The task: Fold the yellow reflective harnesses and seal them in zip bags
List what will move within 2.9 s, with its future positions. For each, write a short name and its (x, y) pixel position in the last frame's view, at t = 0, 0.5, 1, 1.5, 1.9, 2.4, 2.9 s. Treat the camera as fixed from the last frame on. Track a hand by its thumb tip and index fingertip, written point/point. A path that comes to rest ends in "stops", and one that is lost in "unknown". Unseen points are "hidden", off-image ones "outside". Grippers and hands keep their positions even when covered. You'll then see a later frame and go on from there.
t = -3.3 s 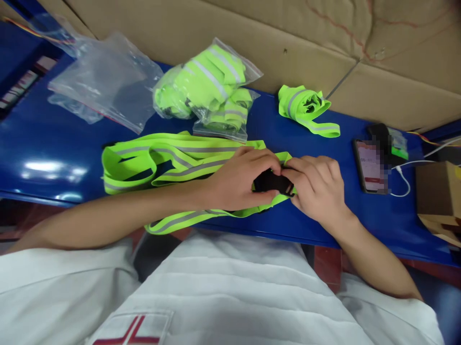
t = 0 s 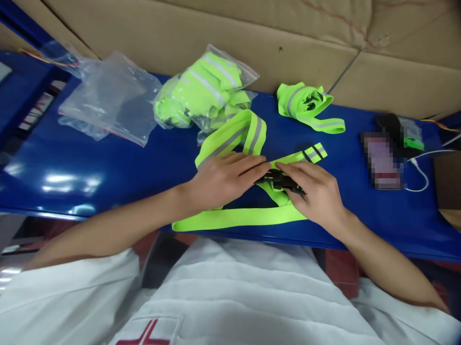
yellow reflective harness with black buckle: (261, 180) (264, 181) (265, 186) (258, 200) (258, 193) (249, 185) (255, 203)
left hand: (255, 177)/(271, 169) (253, 176)/(272, 169) (263, 188)/(283, 169) (274, 234)/(293, 153) (265, 197)/(257, 194) (264, 173)/(260, 190) (266, 202)/(249, 228)
right hand: (292, 186)/(276, 168) (296, 185)/(278, 167) (282, 189)/(277, 175) (302, 195)/(292, 176) (283, 210)/(299, 153) (305, 193)/(278, 156) (317, 229)/(288, 161)

